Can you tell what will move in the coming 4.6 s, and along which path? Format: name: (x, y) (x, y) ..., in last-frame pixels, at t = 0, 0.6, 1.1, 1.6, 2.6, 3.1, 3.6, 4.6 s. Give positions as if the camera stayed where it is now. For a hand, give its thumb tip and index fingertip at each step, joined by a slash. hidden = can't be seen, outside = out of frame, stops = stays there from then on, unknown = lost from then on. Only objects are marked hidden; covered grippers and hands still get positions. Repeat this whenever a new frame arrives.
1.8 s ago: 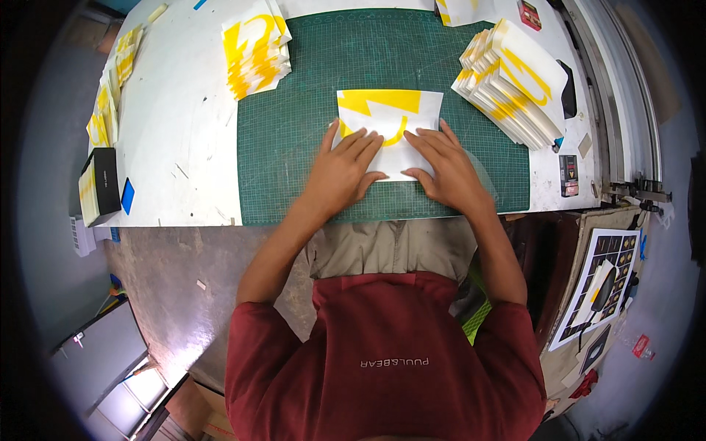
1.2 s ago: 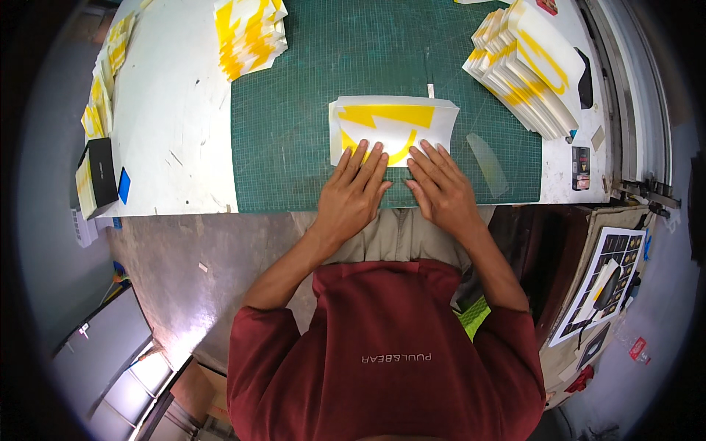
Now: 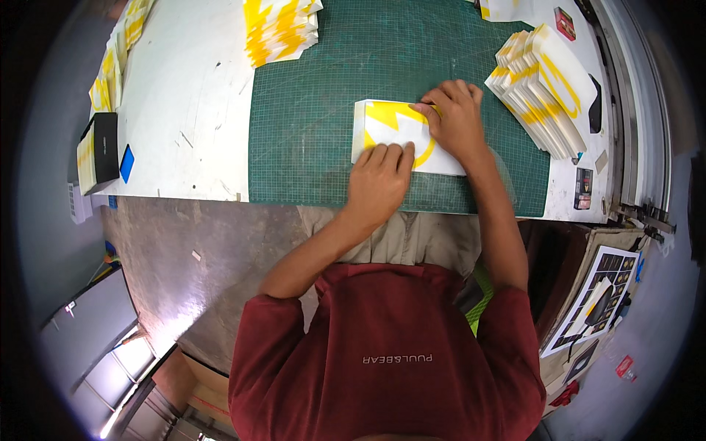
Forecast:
white and yellow paper bag: (410, 137) (409, 137) (410, 138) (411, 140) (420, 141) (421, 137) (413, 142) outside
white and yellow paper bag: (563, 75) (563, 75) (563, 75) (563, 75) (563, 75) (563, 75) (563, 75) (471, 101)
translucent plastic creasing tool: (504, 179) (467, 172) (429, 167) (504, 121) (423, 206) (477, 164) (531, 176) (531, 176)
left hand: (407, 175)/(407, 149) (403, 154)/(385, 104) unknown
right hand: (419, 107)/(425, 100) (467, 160)/(494, 142) (443, 186)/(451, 169) (484, 134)/(492, 118) (425, 220)/(416, 204) (475, 177)/(481, 163) (449, 169)/(449, 154) (497, 161)/(493, 146)

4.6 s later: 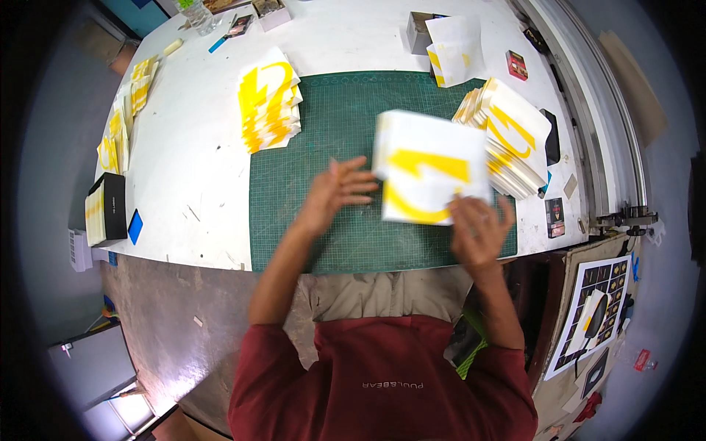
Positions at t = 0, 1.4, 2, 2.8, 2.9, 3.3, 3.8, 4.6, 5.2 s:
white and yellow paper bag: (432, 169) (398, 236) (390, 213) (394, 192) (395, 193) (393, 183) (382, 185) stops
left hand: (332, 158)/(355, 158) (340, 215)/(363, 224) (341, 204)/(331, 194) (342, 186)/(360, 173) (353, 195)/(357, 166) (389, 234)/(392, 205) (394, 232)/(390, 200) (394, 246)/(393, 212) (398, 246)/(394, 210)
right hand: (461, 216)/(455, 204) (438, 240)/(429, 231) (438, 207)/(419, 202) (427, 245)/(432, 198) (420, 226)/(433, 192) (423, 209)/(438, 188) (410, 228)/(422, 206) (409, 241)/(419, 218) (412, 239)/(419, 218)

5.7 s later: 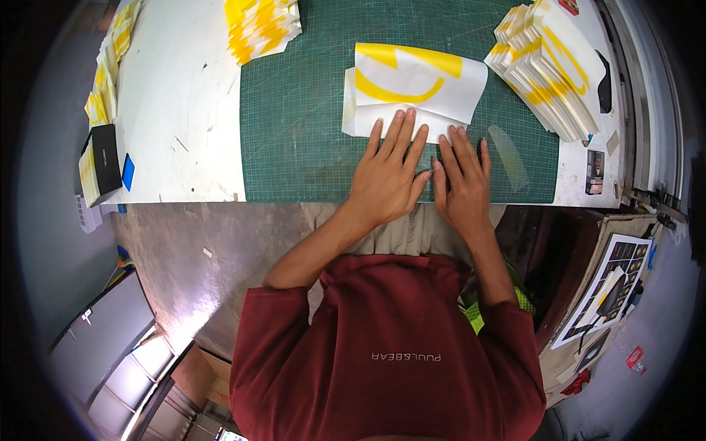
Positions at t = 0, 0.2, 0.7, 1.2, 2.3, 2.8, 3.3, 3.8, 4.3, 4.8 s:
white and yellow paper bag: (414, 94) (416, 92) (417, 93) (411, 99) (413, 114) (405, 111) (406, 133) stops
left hand: (427, 176)/(422, 125) (409, 172)/(385, 117) (410, 179)/(389, 123) (429, 181)/(426, 141) (384, 172)/(391, 74) (394, 157)/(400, 120) (394, 185)/(399, 158) (392, 185)/(397, 157) (393, 189)/(384, 152) (424, 188)/(414, 150)
right hand: (439, 165)/(443, 138) (440, 164)/(444, 138) (428, 166)/(431, 139) (469, 149)/(488, 121) (424, 106)/(446, 73) (436, 149)/(428, 118) (438, 179)/(430, 163) (436, 180)/(430, 162) (421, 183)/(416, 160) (439, 156)/(441, 128)

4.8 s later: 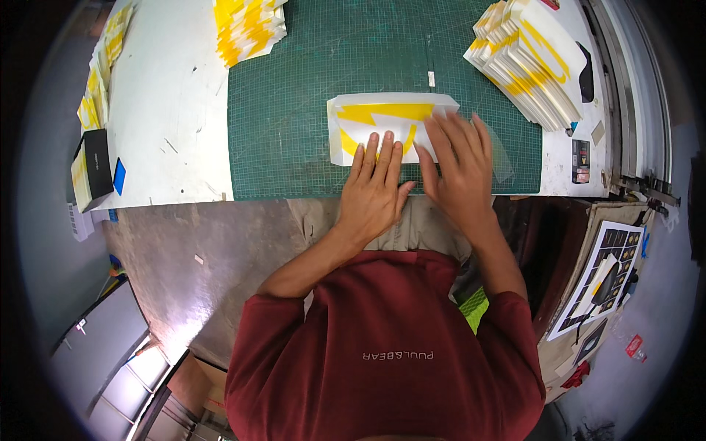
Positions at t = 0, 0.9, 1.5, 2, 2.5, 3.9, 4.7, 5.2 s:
translucent plastic creasing tool: (500, 155) (500, 155) (500, 155) (500, 155) (494, 147) (435, 97) (407, 141) (393, 186)
left hand: (409, 184)/(398, 146) (390, 150)/(366, 98) (381, 154)/(365, 101) (360, 162)/(352, 93) (365, 161)/(355, 90) (359, 159)/(351, 96) (384, 137)/(388, 94) (382, 147)/(379, 100)
right hand: (422, 150)/(423, 123) (375, 135)/(398, 98) (422, 174)/(428, 140) (399, 165)/(411, 128) (488, 151)/(512, 143) (432, 110)/(442, 98) (417, 182)/(413, 162) (413, 200)/(401, 186)

